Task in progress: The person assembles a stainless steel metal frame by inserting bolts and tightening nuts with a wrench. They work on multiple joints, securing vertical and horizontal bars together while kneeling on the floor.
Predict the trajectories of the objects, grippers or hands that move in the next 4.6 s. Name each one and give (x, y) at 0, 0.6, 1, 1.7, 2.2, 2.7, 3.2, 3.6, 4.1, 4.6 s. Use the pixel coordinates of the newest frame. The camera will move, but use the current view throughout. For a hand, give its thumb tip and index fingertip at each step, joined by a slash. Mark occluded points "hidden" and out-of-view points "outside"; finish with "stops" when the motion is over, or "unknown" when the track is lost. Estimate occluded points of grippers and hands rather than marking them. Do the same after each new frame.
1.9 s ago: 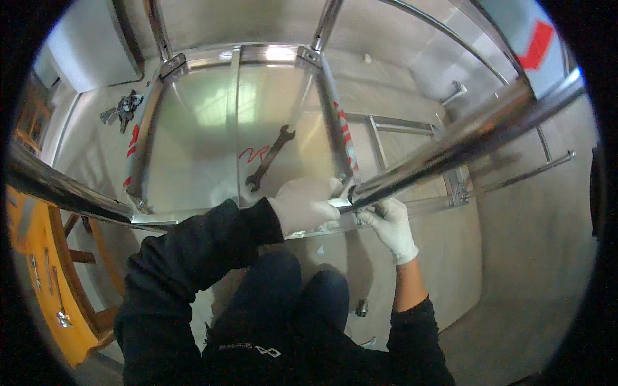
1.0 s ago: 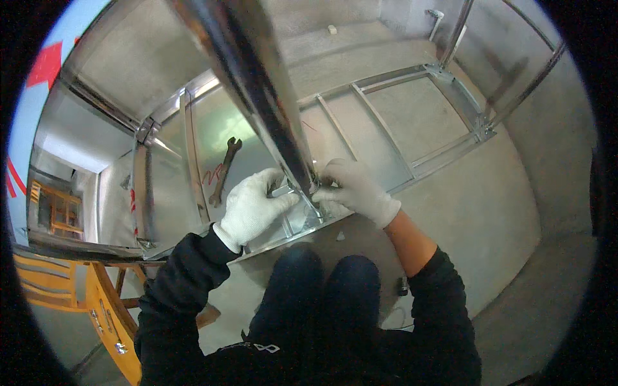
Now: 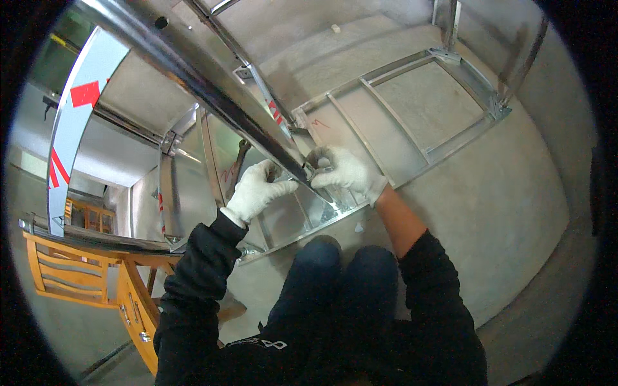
left hand: (294, 186)/(287, 170) (299, 184)/(298, 172) (300, 182)/(289, 168) (307, 181)/(297, 166) (319, 182)/(299, 175) (295, 156)/(291, 146) (300, 171)/(306, 168) stops
right hand: (312, 187)/(304, 160) (317, 180)/(323, 168) (311, 183)/(325, 174) (328, 179)/(307, 140) (334, 176)/(322, 152) (331, 180)/(325, 164) stops

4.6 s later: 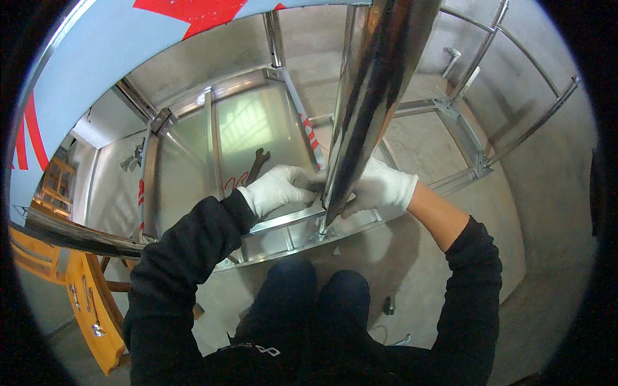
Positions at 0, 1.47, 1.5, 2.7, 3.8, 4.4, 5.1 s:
left hand: (316, 199)/(317, 195) (311, 194)/(311, 192) (310, 193)/(310, 192) (310, 188)/(312, 194) (310, 188)/(305, 190) (310, 190)/(311, 187) (312, 195)/(309, 195)
right hand: (341, 214)/(338, 194) (345, 217)/(329, 187) (345, 217)/(329, 187) (334, 215)/(335, 200) (325, 219)/(331, 197) (330, 212)/(326, 196) (331, 216)/(330, 196)

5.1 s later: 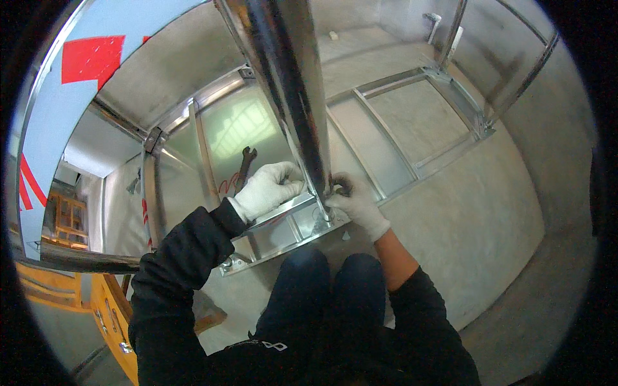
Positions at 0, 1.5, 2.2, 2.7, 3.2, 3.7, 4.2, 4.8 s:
dark open-end wrench: (243, 170) (268, 163) (262, 169) (257, 175) (263, 166) (271, 171) (277, 177) (267, 160)
left hand: (303, 184)/(301, 184) (280, 172)/(271, 161) (301, 190)/(309, 184) (257, 168)/(261, 157) (289, 172)/(294, 170) (295, 177)/(297, 178) (284, 196)/(293, 185) (291, 159)/(296, 169)
right hand: (326, 201)/(324, 182) (334, 200)/(337, 181) (334, 199)/(337, 180) (328, 199)/(329, 181) (330, 198)/(333, 179) (329, 199)/(330, 181) (321, 201)/(325, 182) (321, 198)/(324, 181)

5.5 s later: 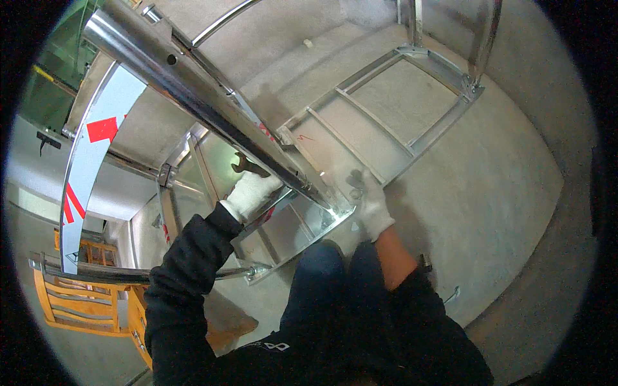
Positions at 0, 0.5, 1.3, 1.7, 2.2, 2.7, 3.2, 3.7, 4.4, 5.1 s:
dark open-end wrench: (255, 168) (241, 155) hidden hidden (248, 161) (247, 161) (246, 162) (249, 164) (263, 174) (254, 168)
small steel bolt: (303, 179) (303, 179) (303, 179) (313, 186) (311, 184) stops
left hand: (277, 188)/(280, 178) (284, 175)/(284, 167) (304, 171)/(292, 169) (304, 173)/(290, 173) (287, 179)/(282, 172) (266, 173)/(271, 176) (265, 173)/(269, 173) (270, 174)/(271, 176) (280, 180)/(279, 183) (276, 177)/(274, 188)
right hand: (362, 173)/(354, 174) (354, 193)/(346, 189) (327, 193)/(330, 191) (325, 186)/(322, 181) (322, 182)/(318, 182) (320, 184)/(319, 177) (315, 185)/(316, 178) (312, 184)/(314, 182) (315, 182)/(309, 183) (317, 186)/(317, 180)

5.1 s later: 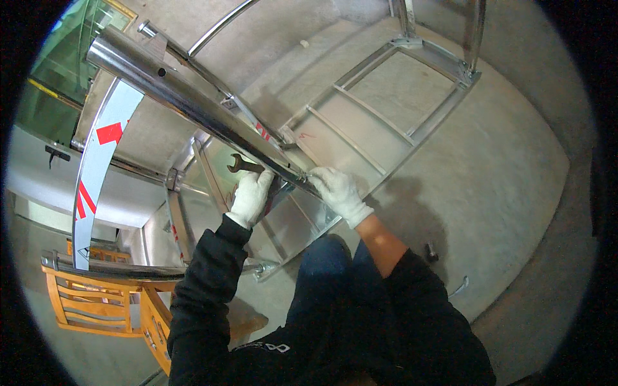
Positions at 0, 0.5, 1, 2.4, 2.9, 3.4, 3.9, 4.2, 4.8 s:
right hand: (312, 180)/(312, 174) (320, 177)/(315, 172) (319, 180)/(315, 174) (313, 183)/(311, 176) (310, 182)/(309, 179) (310, 173)/(303, 175) (311, 181)/(308, 174) (314, 182)/(308, 173) (306, 175)/(300, 178)

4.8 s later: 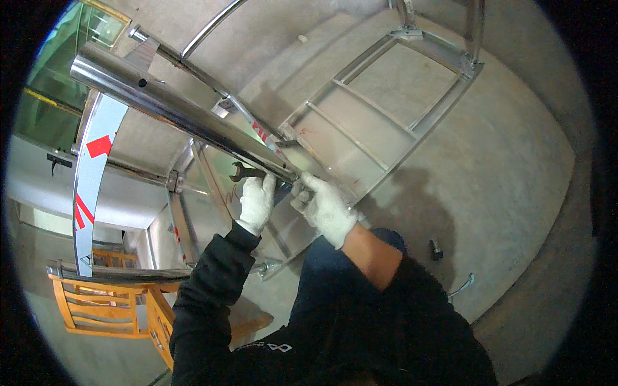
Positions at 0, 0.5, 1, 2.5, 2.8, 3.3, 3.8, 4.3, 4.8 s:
dark open-end wrench: (252, 173) (259, 173) (262, 178) (247, 179) (246, 179) (248, 178) (249, 178) (240, 170) (228, 168)
small steel bolt: (296, 178) (303, 176) (306, 177) (300, 179) (298, 177) (295, 179) (310, 180) (302, 179) (299, 177)
left hand: (271, 176)/(272, 180) (273, 192)/(279, 181) (276, 191)/(280, 180) (270, 171)/(274, 171) (271, 170)/(274, 172) (273, 169)/(277, 170) (272, 181)/(276, 177) (265, 179)/(273, 176) (267, 177)/(272, 175)
right hand: (305, 173)/(299, 177) (309, 172)/(305, 176) (313, 183)/(311, 174) (309, 183)/(309, 177) (310, 181)/(310, 176) (301, 177)/(296, 183) (317, 181)/(312, 180) (309, 183)/(310, 177) (312, 181)/(306, 173)

